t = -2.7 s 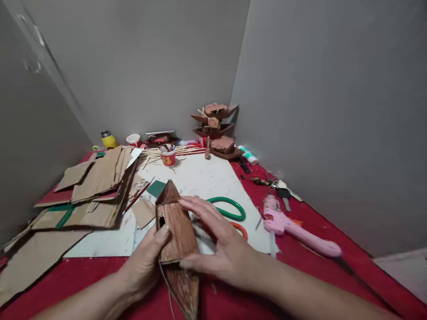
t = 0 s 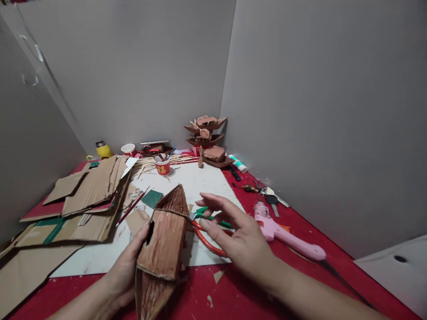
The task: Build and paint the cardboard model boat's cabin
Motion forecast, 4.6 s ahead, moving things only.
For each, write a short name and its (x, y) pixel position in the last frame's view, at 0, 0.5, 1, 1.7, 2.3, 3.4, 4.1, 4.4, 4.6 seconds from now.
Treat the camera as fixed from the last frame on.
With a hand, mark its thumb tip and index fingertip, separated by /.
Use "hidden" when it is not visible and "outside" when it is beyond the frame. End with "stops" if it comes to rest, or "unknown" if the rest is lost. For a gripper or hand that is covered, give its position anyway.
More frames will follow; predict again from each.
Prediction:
brown cardboard model boat with cabin: (163, 249) (150, 236) (133, 237) (131, 243) (136, 243) (141, 245) (146, 248) stops
scissors with green and orange handles: (198, 220) (197, 220) (190, 224) (216, 223) (202, 226) (209, 231) (214, 231) stops
left hand: (156, 223)/(176, 233) (146, 214)/(169, 218) (124, 213)/(154, 215) (122, 215)/(153, 218) (134, 220)/(156, 234) (138, 221)/(169, 237) (139, 223)/(159, 229) (140, 223)/(154, 224) (138, 223)/(150, 223)
right hand: (202, 220)/(200, 197) (211, 229)/(211, 224) (222, 242)/(211, 231) (221, 253)/(214, 225) (202, 250)/(213, 230) (208, 242)/(231, 243) (214, 245)/(235, 241) (215, 241)/(237, 243) (215, 240)/(237, 240)

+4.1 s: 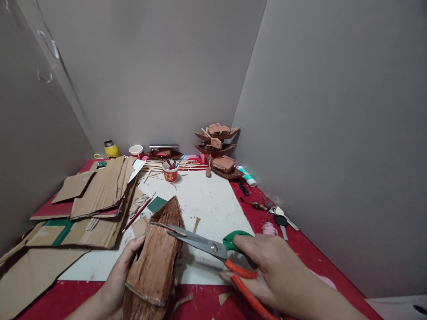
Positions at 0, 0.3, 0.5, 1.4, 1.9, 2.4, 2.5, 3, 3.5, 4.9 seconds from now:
brown cardboard model boat with cabin: (155, 265) (156, 266) (156, 266) (159, 268) (164, 274) (163, 274) (163, 274) (166, 277) (166, 270) (157, 249)
left hand: (150, 238)/(168, 245) (151, 239)/(163, 239) (149, 239)/(159, 237) (152, 237)/(165, 240) (153, 244)/(158, 234) (153, 245)/(156, 232) (154, 247)/(157, 233) (160, 253)/(164, 234) (156, 251)/(157, 230) (162, 250)/(159, 223)

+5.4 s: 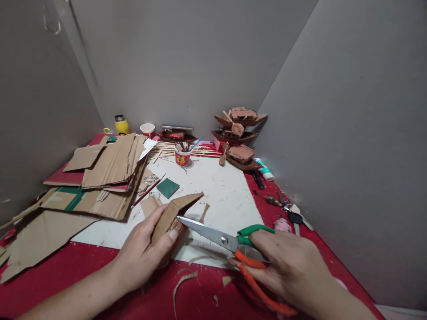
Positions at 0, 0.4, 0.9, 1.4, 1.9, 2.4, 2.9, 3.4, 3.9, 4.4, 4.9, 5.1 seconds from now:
brown cardboard model boat with cabin: (167, 231) (166, 230) (166, 228) (157, 232) (153, 235) (154, 236) (158, 236) (159, 238) (159, 239) (162, 239) stops
scissors with green and orange handles: (235, 244) (234, 243) (233, 243) (250, 219) (231, 216) (230, 238) (224, 233) (228, 238) (229, 239) (228, 239) (232, 242) (233, 243)
left hand: (175, 229)/(172, 204) (175, 229)/(173, 205) (175, 229)/(173, 205) (150, 205)/(162, 207) (149, 204)/(175, 222) (151, 205)/(177, 218) (158, 208)/(185, 219) (161, 207)/(186, 220) (159, 212)/(174, 212) (160, 212)/(171, 212) (159, 214)/(167, 217) (161, 214)/(168, 218)
right hand: (234, 255)/(259, 260) (234, 256)/(255, 257) (233, 257)/(254, 258) (244, 231)/(259, 233) (239, 226)/(246, 229) (231, 255)/(247, 252) (226, 251)/(240, 248) (231, 254)/(251, 259) (232, 257)/(251, 261) (233, 257)/(252, 262) (234, 258)/(257, 263) (235, 260)/(258, 263)

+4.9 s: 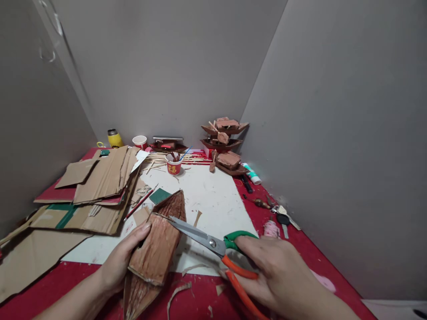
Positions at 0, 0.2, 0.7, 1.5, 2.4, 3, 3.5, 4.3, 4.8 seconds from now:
brown cardboard model boat with cabin: (154, 252) (154, 253) (155, 253) (156, 255) (161, 262) (162, 263) (147, 248) (171, 291) (178, 242)
scissors with green and orange handles: (222, 249) (223, 249) (224, 247) (223, 248) (225, 253) (221, 253) (253, 246) (236, 239) (242, 227)
left hand: (150, 225)/(159, 228) (152, 225)/(160, 228) (153, 224)/(162, 225) (154, 227)/(163, 224) (161, 232)/(165, 221) (162, 235)/(164, 221) (144, 216)/(167, 231) (170, 235)/(192, 250) (182, 265)/(185, 221)
right hand: (225, 264)/(246, 268) (226, 266)/(247, 268) (227, 260)/(247, 265) (228, 266)/(246, 268) (227, 266)/(250, 270) (224, 267)/(244, 269) (239, 259)/(249, 254) (219, 254)/(228, 251) (219, 244)/(225, 243)

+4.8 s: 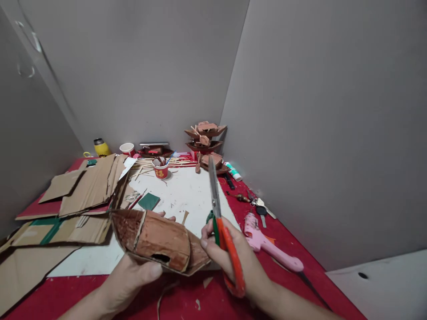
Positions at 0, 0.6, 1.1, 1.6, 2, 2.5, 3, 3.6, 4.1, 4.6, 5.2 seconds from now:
brown cardboard model boat with cabin: (162, 242) (133, 209) (135, 234) (140, 239) (139, 241) (135, 241) (136, 236) (135, 238) stops
scissors with green and orange handles: (218, 221) (222, 224) (211, 246) (203, 240) (197, 235) (191, 234) (190, 227) (189, 225) (190, 223) (190, 227) (189, 232)
left hand: (162, 261)/(168, 222) (131, 231)/(130, 194) (133, 224)/(144, 215) (137, 220)/(150, 223) (135, 221)/(146, 216) (132, 221)/(144, 221) (133, 220)/(146, 218) (134, 220)/(146, 219) (133, 221)/(145, 218) (134, 222)/(143, 219) (133, 225)/(143, 219)
right hand: (200, 240)/(205, 238) (205, 237)/(217, 234) (206, 262)/(222, 254) (200, 254)/(210, 238) (199, 246)/(212, 232) (193, 246)/(211, 231) (192, 239)/(211, 226) (191, 226)/(211, 222) (194, 226)/(209, 220) unknown

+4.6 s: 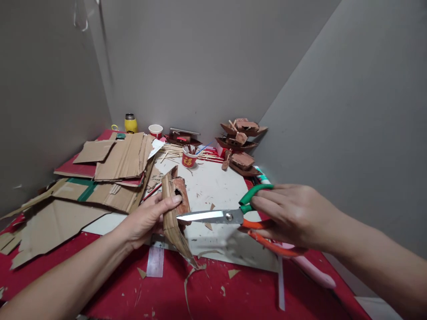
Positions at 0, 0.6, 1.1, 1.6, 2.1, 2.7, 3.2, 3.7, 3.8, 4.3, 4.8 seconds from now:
brown cardboard model boat with cabin: (175, 213) (177, 216) (170, 201) (167, 194) (186, 214) (210, 226) (199, 221) (207, 225) (206, 226) (206, 228) (220, 244)
scissors with green and orange handles: (242, 217) (241, 222) (238, 273) (184, 299) (193, 294) stops
left hand: (181, 198)/(183, 198) (183, 201)/(183, 198) (171, 190)/(176, 189) (157, 182)/(174, 182) (178, 197)/(193, 203) (197, 209)/(208, 211) (192, 204)/(210, 210) (198, 207)/(216, 216) (198, 209)/(214, 217) (197, 211)/(212, 220) (213, 236)/(219, 224)

